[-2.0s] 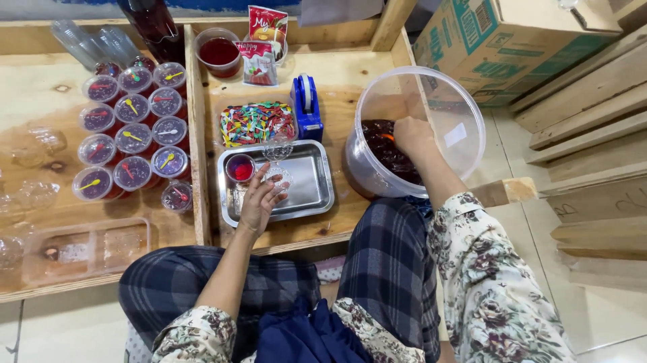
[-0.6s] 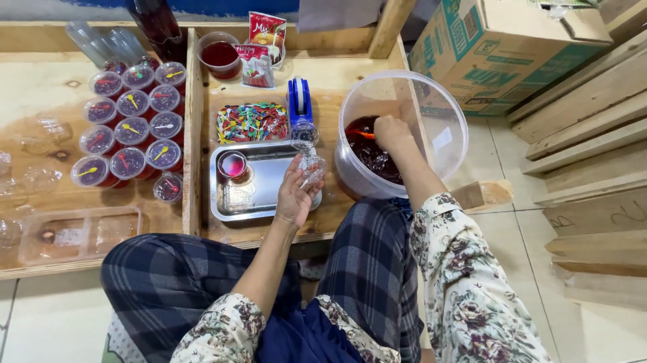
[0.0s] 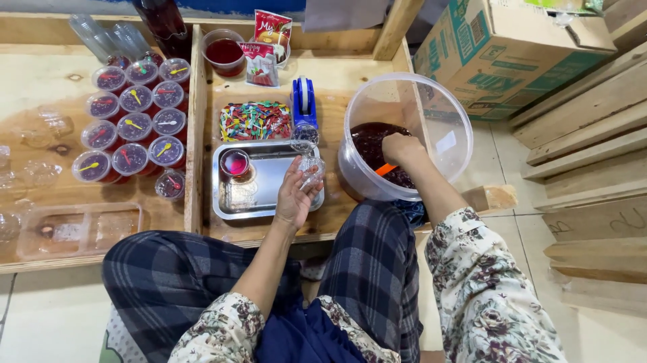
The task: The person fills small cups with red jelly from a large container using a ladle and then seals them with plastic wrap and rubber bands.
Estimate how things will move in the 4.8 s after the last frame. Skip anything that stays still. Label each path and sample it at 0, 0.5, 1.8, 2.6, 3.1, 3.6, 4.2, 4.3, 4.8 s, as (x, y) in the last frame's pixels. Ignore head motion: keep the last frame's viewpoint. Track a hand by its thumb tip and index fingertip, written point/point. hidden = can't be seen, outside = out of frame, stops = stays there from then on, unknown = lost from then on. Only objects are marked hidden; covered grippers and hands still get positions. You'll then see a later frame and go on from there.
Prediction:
orange plastic ladle: (385, 169) (378, 132) (382, 167) (394, 136) (408, 125) (408, 127) (412, 130) (402, 134) (363, 152)
small clear cup with hinged lid: (309, 171) (312, 172) (315, 175) (315, 177) (317, 178) (317, 174) (330, 159) (330, 161) (325, 157)
left hand: (300, 171)/(298, 157) (300, 173)/(299, 159) (304, 175)/(302, 161) (304, 176)/(303, 162) (305, 176)/(303, 162) (305, 175)/(305, 160) (318, 166)/(319, 143) (319, 165)/(320, 142) (317, 159)/(315, 140)
right hand: (396, 156)/(395, 156) (393, 140)/(392, 141) (388, 152)/(388, 155) (405, 123)/(395, 122) (424, 100)/(420, 114) (475, 99)/(457, 113) (512, 92)/(484, 109) (491, 99)/(468, 109) (403, 164)/(405, 156)

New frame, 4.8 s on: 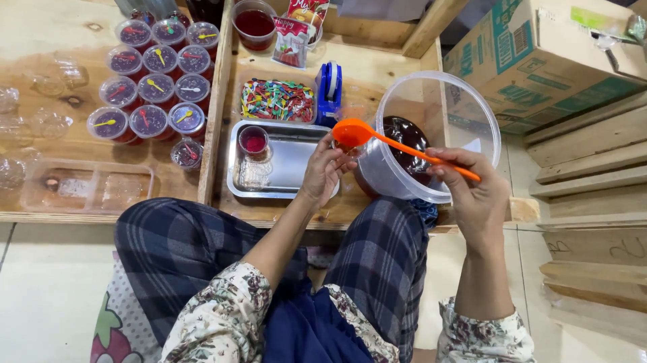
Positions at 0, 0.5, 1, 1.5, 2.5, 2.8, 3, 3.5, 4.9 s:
orange plastic ladle: (398, 146) (456, 131) (411, 146) (433, 141) (424, 132) (403, 130) (388, 128) (351, 124) (301, 154)
small clear cup with hinged lid: (348, 147) (345, 149) (340, 153) (345, 153) (349, 142) (339, 140) (329, 139) (307, 131) (275, 119)
left hand: (340, 148)/(339, 129) (339, 153)/(338, 129) (333, 154)/(333, 131) (338, 155)/(338, 132) (341, 146)/(345, 121) (331, 146)/(333, 119) (320, 144)/(323, 118) (296, 140)/(301, 114) (268, 127)/(267, 105)
right hand: (438, 162)/(441, 155) (521, 134)/(516, 129) (439, 133)/(433, 127) (504, 135)/(499, 125) (503, 121)/(497, 107) (476, 122)/(472, 108) (455, 123)/(453, 109) (408, 131)/(408, 116) (299, 192)/(292, 181)

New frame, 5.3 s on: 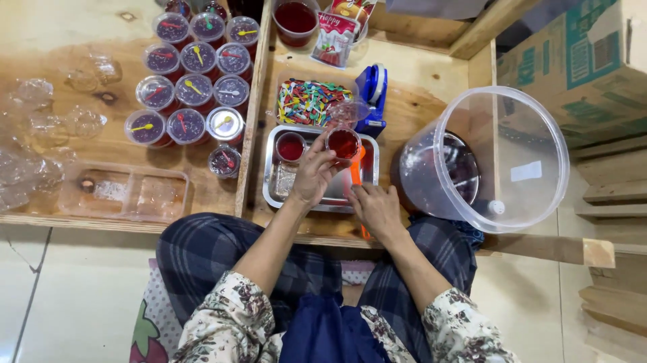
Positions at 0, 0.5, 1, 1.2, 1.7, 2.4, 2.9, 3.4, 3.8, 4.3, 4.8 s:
orange plastic ladle: (357, 177) (359, 192) stops
small clear cup with hinged lid: (343, 144) (417, 137) (484, 135) (478, 135) (383, 149) (340, 162) (332, 156) (338, 163) (340, 165) (338, 168) (336, 170)
left hand: (335, 153)/(334, 126) (410, 142)/(412, 111) (480, 137)/(484, 107) (472, 136)/(479, 105) (371, 153)/(380, 122) (318, 148)/(335, 143) (330, 158)/(328, 140) (337, 165)/(335, 144) (337, 170)/(335, 151) stops
right hand: (348, 197)/(353, 188) (367, 190)/(367, 177) (370, 183)/(369, 176) (369, 182)/(369, 175) (376, 170)/(375, 166) (355, 161)/(350, 153) (346, 169)/(339, 161) (339, 164)/(343, 152) (341, 167)/(345, 155) (340, 167)/(344, 159) (338, 165)/(343, 163)

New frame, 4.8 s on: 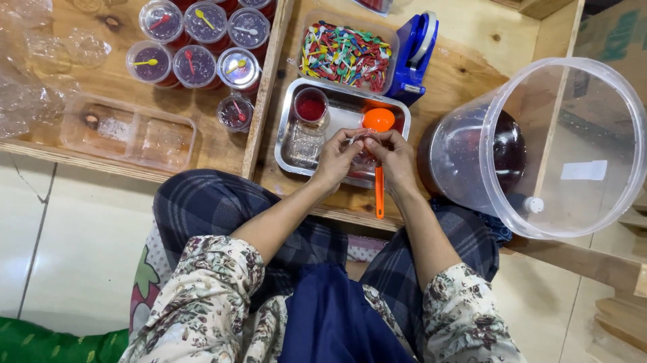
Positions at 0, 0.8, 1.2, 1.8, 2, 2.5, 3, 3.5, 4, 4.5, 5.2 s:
left hand: (362, 140)/(365, 127) (359, 137)/(360, 123) (360, 142)/(361, 128) (362, 149)/(365, 124) (360, 151)/(362, 126) (350, 154)/(353, 133) (359, 158)/(363, 138) (357, 155)/(356, 140) (356, 155)/(355, 142) (357, 150)/(355, 137) (350, 148)/(345, 129)
right hand: (364, 139)/(370, 137) (362, 156)/(370, 133) (362, 158)/(370, 140) (365, 153)/(374, 136) (366, 146)/(371, 136) (358, 150)/(363, 141) (365, 151)/(372, 142) (366, 149)/(374, 143) (367, 145)/(377, 142) (370, 149)/(379, 145) (361, 150)/(373, 138)

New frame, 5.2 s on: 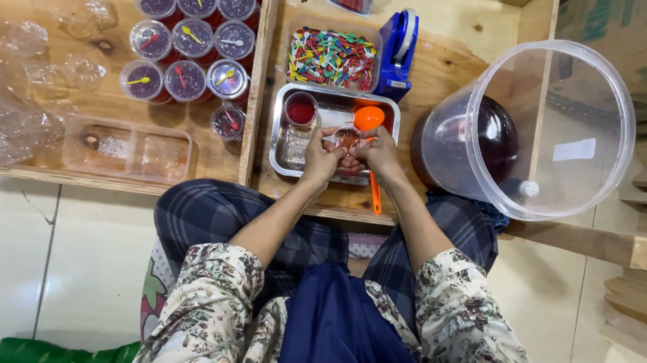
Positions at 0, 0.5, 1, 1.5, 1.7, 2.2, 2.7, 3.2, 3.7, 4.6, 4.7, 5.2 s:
small clear cup with hinged lid: (347, 142) (341, 122) (320, 111) (319, 110) (320, 111) (330, 123) (317, 138) (274, 147) (224, 146) (215, 155) (217, 154) (226, 160)
tiny red plastic spoon: hidden hidden hidden hidden (351, 72) (329, 119) (314, 141) (272, 151) (216, 152) (213, 153) (216, 152) (225, 159)
left hand: (340, 148)/(334, 130) (339, 131)/(327, 114) (321, 121)/(306, 105) (319, 121)/(307, 106) (320, 120)/(308, 105) (331, 131)/(322, 116) (318, 141)/(312, 123) (278, 151)/(274, 127) (229, 149)/(227, 122) (210, 154)/(215, 143) (215, 152)/(217, 140) (199, 144)/(201, 138)
right hand: (350, 149)/(361, 136) (362, 117)/(364, 111) (349, 101)/(341, 90) (352, 89)/(342, 79) (353, 82)/(347, 62) (339, 133)/(335, 103) (329, 136)/(324, 117) (303, 157)/(289, 145) (251, 157)/(235, 145) (232, 164)/(227, 161) (233, 165)/(229, 159) (298, 140)/(288, 130)

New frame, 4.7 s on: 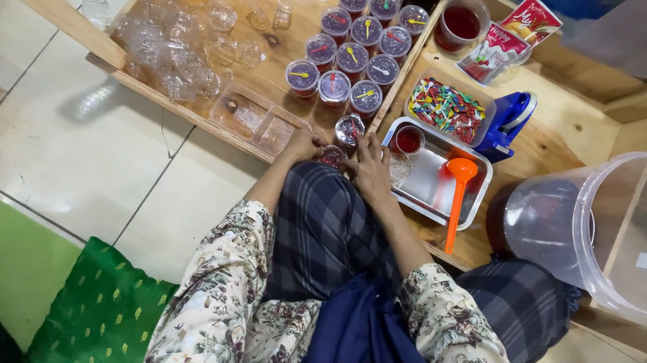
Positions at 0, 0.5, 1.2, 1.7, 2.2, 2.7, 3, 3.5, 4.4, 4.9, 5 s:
orange plastic ladle: (458, 198) (458, 198) (458, 198) (458, 198) (458, 198) (457, 205) (463, 202) (570, 204) (573, 201) (560, 239) (568, 236)
small clear cup with hinged lid: (398, 169) (398, 169) (428, 188) (440, 199) (448, 199) (445, 188) (442, 184) (448, 186) (440, 182) stops
left hand: (323, 155)/(327, 146) (319, 144)/(320, 139) (428, 192)/(430, 177) (445, 206)/(450, 185) (460, 214)/(466, 180) (455, 207)/(452, 166) (454, 204)/(450, 161) (459, 207)/(457, 162) (451, 204)/(449, 160) stops
right hand: (343, 170)/(341, 165) (412, 168)/(408, 157) (447, 188)/(452, 172) (465, 208)/(465, 168) (474, 198)/(467, 172) (447, 227)/(461, 213) (456, 233)/(464, 210) (565, 261)/(579, 234) (600, 211)/(593, 212) (580, 241)/(583, 243) (596, 238)/(591, 235)

